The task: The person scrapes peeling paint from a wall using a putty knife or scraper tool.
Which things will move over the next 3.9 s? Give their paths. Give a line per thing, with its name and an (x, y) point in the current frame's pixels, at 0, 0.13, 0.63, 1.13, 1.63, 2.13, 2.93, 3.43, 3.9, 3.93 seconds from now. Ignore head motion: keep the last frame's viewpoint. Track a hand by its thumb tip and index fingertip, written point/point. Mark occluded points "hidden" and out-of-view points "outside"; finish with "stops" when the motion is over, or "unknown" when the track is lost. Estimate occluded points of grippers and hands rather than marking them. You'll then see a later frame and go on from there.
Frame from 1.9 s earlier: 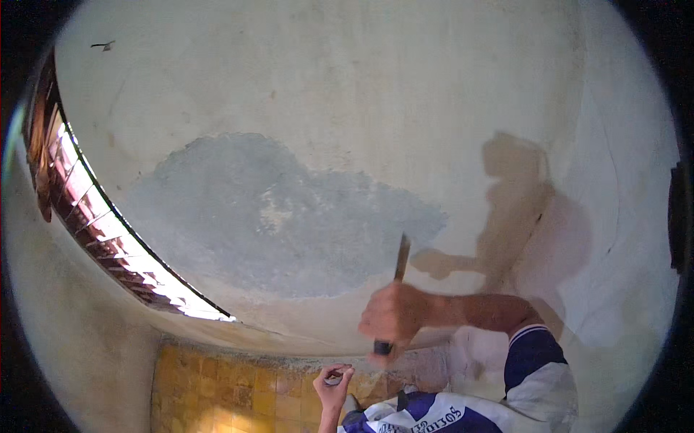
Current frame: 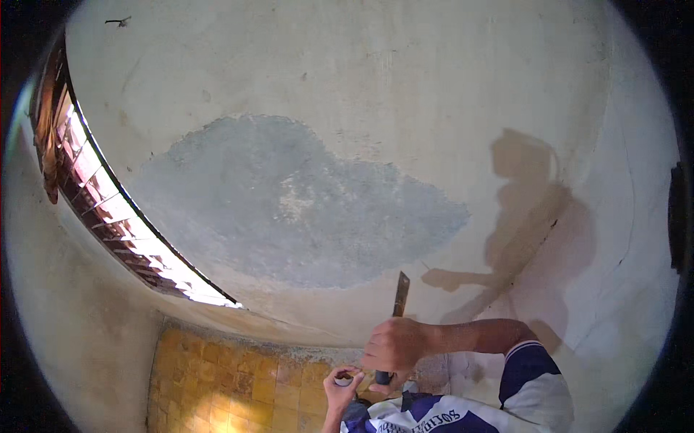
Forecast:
black-handled putty knife: (399, 310) (388, 310) (430, 277) (441, 270) (418, 282) (422, 310) (445, 225) (420, 236) stops
grey-handled scraper: (343, 380) (341, 378) (350, 372) (346, 377) (347, 379) (333, 385) (313, 375) (322, 373) (330, 377) (332, 378)
left hand: (361, 375)/(353, 371) (360, 374)/(351, 369) (368, 368)/(360, 364) (364, 373)/(358, 369) (365, 375)/(358, 372) (350, 380)/(342, 376) (331, 375)/(325, 369) (340, 373)/(334, 367) (349, 376)/(342, 372) (349, 377)/(342, 373)
right hand: (376, 382)/(380, 358) (366, 386)/(374, 361) (397, 358)/(404, 328) (403, 339)/(424, 313) (384, 356)/(395, 336) (379, 359)/(396, 343) (392, 298)/(399, 289) (377, 299)/(389, 293) (389, 310)/(394, 300) (390, 308)/(394, 297)

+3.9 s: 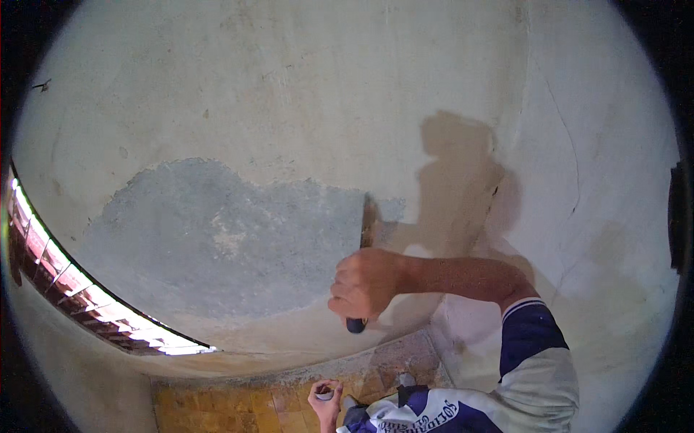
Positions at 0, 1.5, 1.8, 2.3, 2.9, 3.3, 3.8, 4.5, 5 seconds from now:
black-handled putty knife: (367, 240) (362, 328) (389, 209) (372, 235) (374, 292) (363, 274) (373, 302) (357, 297) (352, 270)
grey-handled scraper: (324, 394) (309, 393) (317, 386) (327, 387) (337, 391) (333, 391) (329, 391) stops
left hand: (340, 388)/(332, 387) (325, 387)/(318, 384) (332, 381)/(325, 379) (345, 381)/(337, 379) (353, 384)/(345, 381) (348, 383)/(340, 381) (345, 385)/(337, 383) stops
right hand: (352, 315)/(353, 304) (354, 392)/(354, 384) (355, 329)/(358, 317) (348, 302)/(347, 291) (369, 357)/(371, 346) (365, 364)/(364, 333) (379, 397)/(378, 358) (364, 377)/(358, 350) (349, 361)/(346, 334)

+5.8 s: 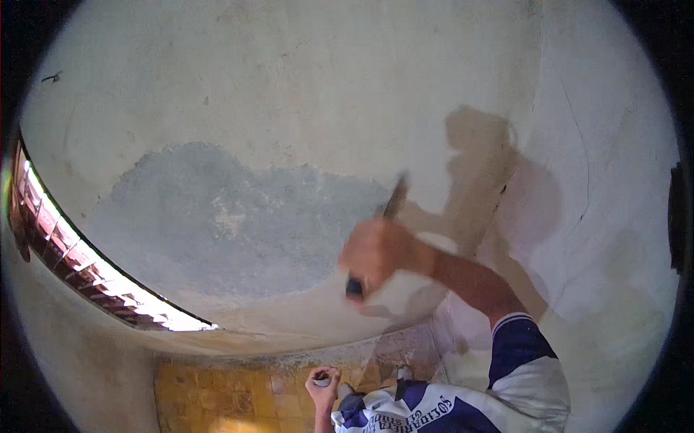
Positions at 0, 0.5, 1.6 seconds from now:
black-handled putty knife: (390, 211) (400, 192) (404, 300)
grey-handled scraper: (322, 380) (321, 379) (295, 372)
left hand: (337, 374)/(330, 371) (337, 374)/(329, 371) (309, 372)/(299, 364)
right hand: (349, 303)/(363, 268) (352, 301)/(358, 270) (385, 304)/(401, 300)

